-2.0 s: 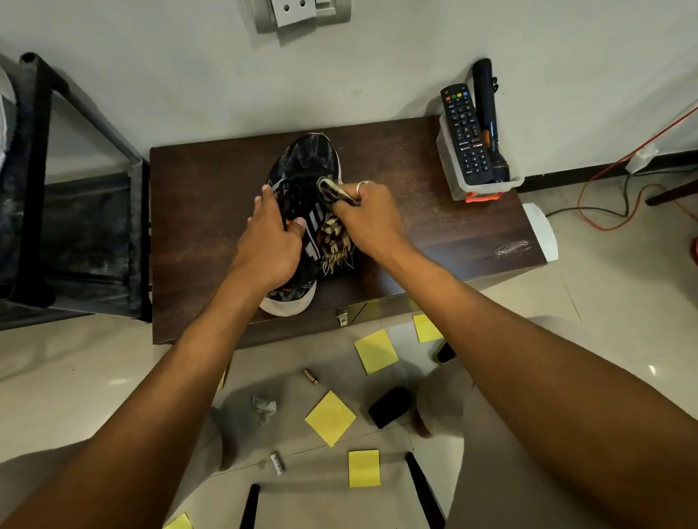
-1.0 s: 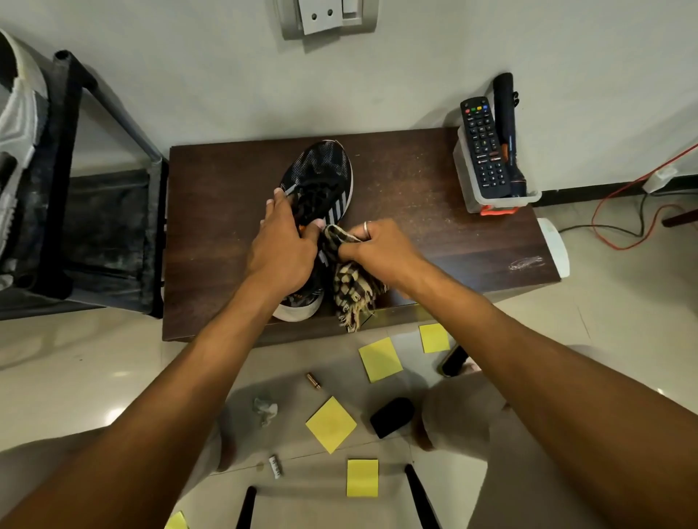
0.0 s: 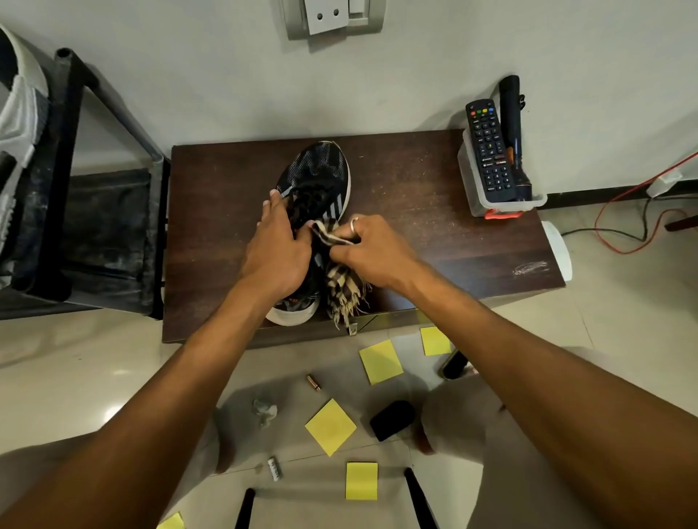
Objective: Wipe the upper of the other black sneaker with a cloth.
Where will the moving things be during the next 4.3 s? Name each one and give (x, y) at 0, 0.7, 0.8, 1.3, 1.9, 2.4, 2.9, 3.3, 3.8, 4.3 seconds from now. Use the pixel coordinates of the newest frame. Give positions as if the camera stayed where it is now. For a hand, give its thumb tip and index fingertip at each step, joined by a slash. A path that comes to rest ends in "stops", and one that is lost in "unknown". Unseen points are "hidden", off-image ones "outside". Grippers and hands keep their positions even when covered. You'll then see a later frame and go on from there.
checked fringed cloth: (344, 275) (343, 295) (346, 297) (338, 276) (336, 276) (334, 248) (334, 272) (324, 329) (347, 313) (343, 284)
left hand: (309, 218)/(273, 184) (302, 221)/(269, 185) (303, 221)/(271, 186) (303, 226)/(273, 188) (301, 226)/(272, 189) (301, 225)/(271, 187) (294, 219)/(265, 186) stops
right hand: (336, 252)/(335, 260) (326, 276)/(324, 277) (323, 281)/(321, 281) (327, 248)/(326, 258) (326, 250)/(320, 254) (334, 223)/(324, 214) (331, 253)/(323, 261) (323, 300)/(322, 311) (335, 284)/(339, 296) (329, 262)/(321, 268)

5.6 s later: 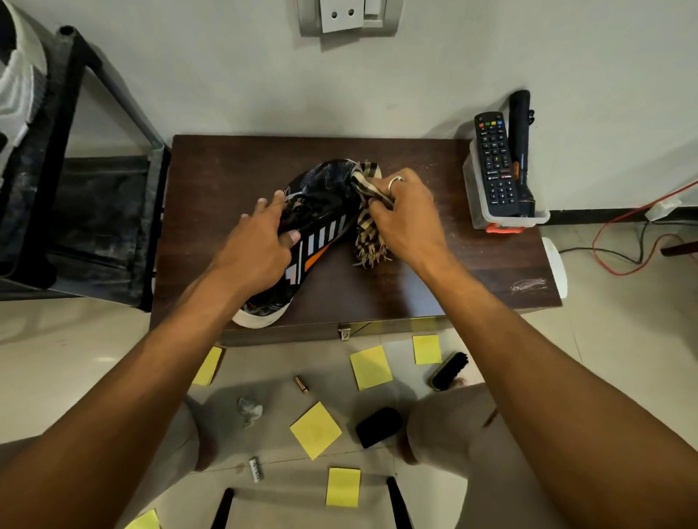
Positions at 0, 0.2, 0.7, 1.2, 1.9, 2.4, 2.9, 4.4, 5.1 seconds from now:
black sneaker with white stripes: (303, 235) (300, 240) (291, 245) stops
checked fringed cloth: (368, 214) (360, 236) (360, 211) (349, 203) (340, 219) (388, 253) (369, 248) (352, 273) (343, 271)
left hand: (293, 232)/(279, 188) (285, 241)/(284, 195) (281, 263)/(305, 206) (317, 260)/(304, 225) (309, 258)/(309, 218) (309, 258)/(303, 217) (326, 256)/(295, 227) (325, 251)/(297, 223) (322, 251)/(299, 224)
right hand: (373, 198)/(369, 184) (352, 212)/(346, 196) (370, 210)/(352, 211) (363, 209)/(354, 207) (356, 223)/(344, 217) (387, 242)/(385, 247) (364, 230)/(359, 220) (355, 242)/(348, 244) (352, 247)/(345, 245)

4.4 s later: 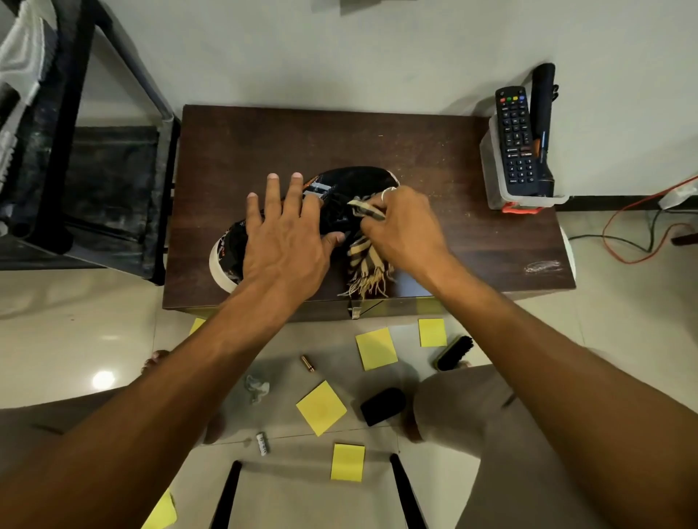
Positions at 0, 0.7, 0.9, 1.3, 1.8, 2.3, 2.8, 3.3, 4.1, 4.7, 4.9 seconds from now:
black sneaker with white stripes: (305, 221) (307, 220) (307, 218) (308, 216) (310, 216) (305, 217) (293, 213) (274, 196) (270, 198) (271, 198) (276, 191)
checked fringed cloth: (366, 250) (358, 247) (362, 237) (363, 231) (392, 189) (370, 188) (388, 189) (334, 222) (364, 268) (352, 242) (359, 237)
left hand: (340, 226)/(312, 197) (337, 225)/(313, 198) (332, 219)/(310, 196) (327, 218)/(310, 191) (326, 219)/(311, 193) (326, 219)/(312, 190) (281, 223)/(301, 195) (292, 194)/(302, 181) (294, 199)/(276, 153) (300, 214)/(245, 151) (297, 209)/(255, 146)
right hand: (371, 217)/(363, 220) (368, 222)/(361, 220) (376, 209)/(372, 207) (377, 203)/(372, 200) (397, 176)/(390, 166) (392, 192)/(380, 188) (396, 185)/(369, 175) (350, 222)/(331, 220) (346, 238)/(339, 229) (335, 215)/(328, 219) (329, 213)/(320, 217)

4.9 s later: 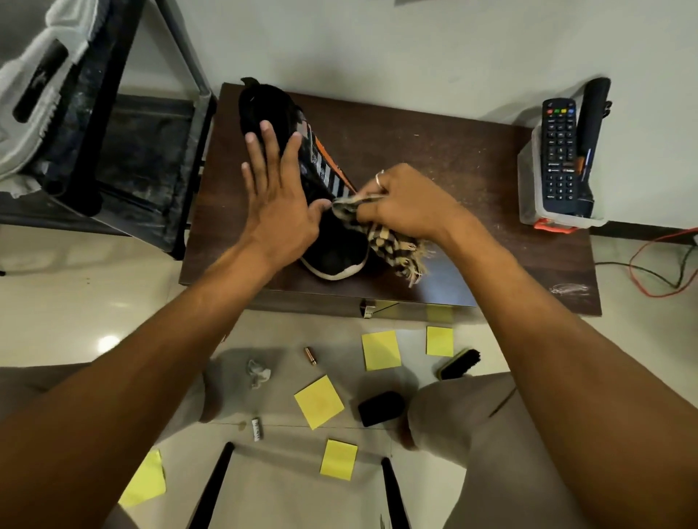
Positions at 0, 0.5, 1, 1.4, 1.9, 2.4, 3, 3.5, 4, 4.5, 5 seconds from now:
black sneaker with white stripes: (305, 180) (317, 184) (317, 184) (316, 183) (326, 179) (325, 179) (332, 184) stops
checked fringed cloth: (385, 237) (373, 260) (355, 207) (358, 207) (376, 250) (356, 225) (356, 167) (366, 159) (351, 201) (344, 235) (352, 210)
left hand: (324, 201)/(290, 132) (308, 201)/(314, 137) (314, 202)/(314, 137) (311, 199)/(321, 137) (309, 199)/(287, 128) (301, 207)/(298, 143) (308, 200)/(311, 140) stops
right hand: (357, 209)/(347, 212) (344, 235)/(344, 241) (343, 187)/(338, 177) (344, 181)/(336, 172) (349, 226)/(342, 228) (341, 207)/(332, 199) (367, 173)/(347, 161) (379, 156)/(365, 153) (366, 202)/(342, 197) (348, 242)/(328, 233) (357, 215)/(343, 204)

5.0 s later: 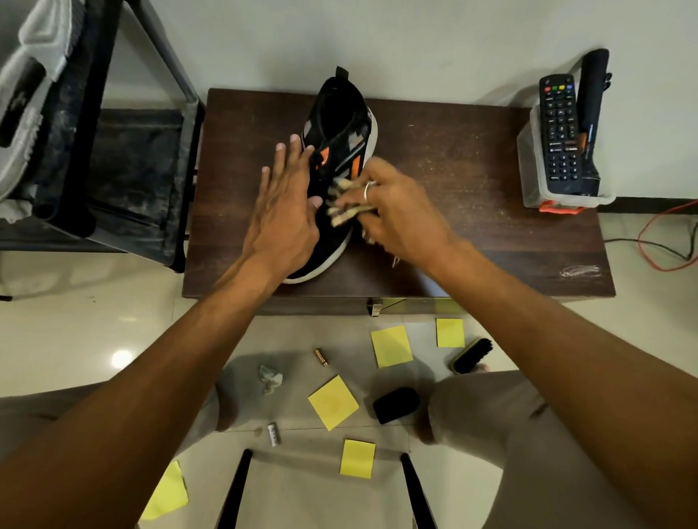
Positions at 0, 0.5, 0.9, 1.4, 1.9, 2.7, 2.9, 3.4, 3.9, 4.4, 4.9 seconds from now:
black sneaker with white stripes: (329, 180) (329, 179) (327, 177) (327, 176) (326, 177) (326, 181) (325, 178) (329, 178) (314, 184) stops
checked fringed cloth: (351, 208) (346, 230) (351, 160) (339, 193) (356, 190) (354, 158) (349, 197) (378, 181) (360, 228) (360, 178) (364, 161)
left hand: (307, 199)/(304, 141) (308, 197)/(304, 138) (310, 196)/(301, 141) (309, 198)/(302, 140) (308, 196)/(298, 138) (310, 195)/(301, 137) (309, 194)/(300, 138) (317, 180)/(304, 135) (336, 150)/(307, 146) (320, 158)/(304, 155) (314, 155)/(303, 159)
right hand: (357, 213)/(342, 203) (340, 224)/(328, 215) (354, 159)/(345, 152) (349, 194)/(332, 194) (353, 187)/(343, 183) (360, 158)/(346, 145) (350, 199)/(339, 202) (381, 159)/(366, 140) (347, 213)/(340, 220) (356, 179)/(350, 156) (367, 162)/(363, 144)

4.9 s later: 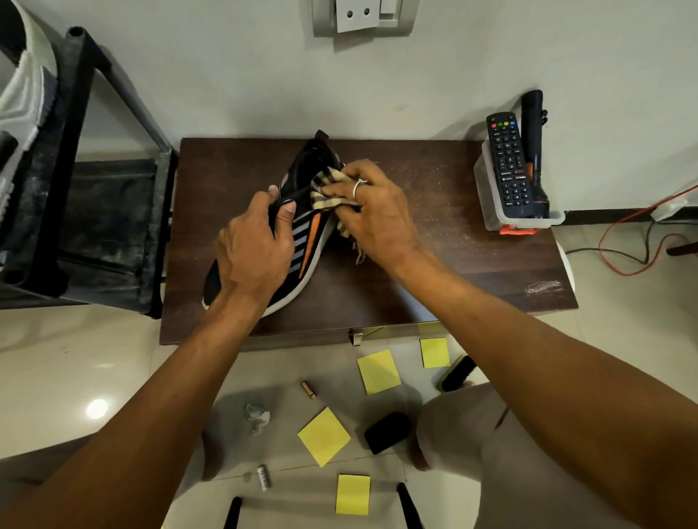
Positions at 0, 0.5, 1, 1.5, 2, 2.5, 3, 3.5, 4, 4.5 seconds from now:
checked fringed cloth: (333, 200) (328, 205) (319, 220) (322, 214) (335, 200) (335, 203) (365, 197) (324, 241) (313, 223) (379, 194)
left hand: (284, 198)/(275, 201) (282, 200)/(275, 206) (280, 201)/(274, 207) (281, 202)/(274, 202) (281, 201)/(275, 209) (282, 201)/(273, 206) (279, 199)/(274, 211) (283, 201)/(276, 210) (277, 205)/(276, 205) (276, 201)/(276, 187)
right hand: (335, 200)/(330, 184) (329, 206)/(324, 189) (316, 223)/(308, 206) (320, 218)/(315, 201) (335, 202)/(330, 187) (336, 205)/(331, 189) (372, 190)/(360, 172) (321, 228)/(315, 205) (312, 228)/(297, 215) (384, 172)/(374, 163)

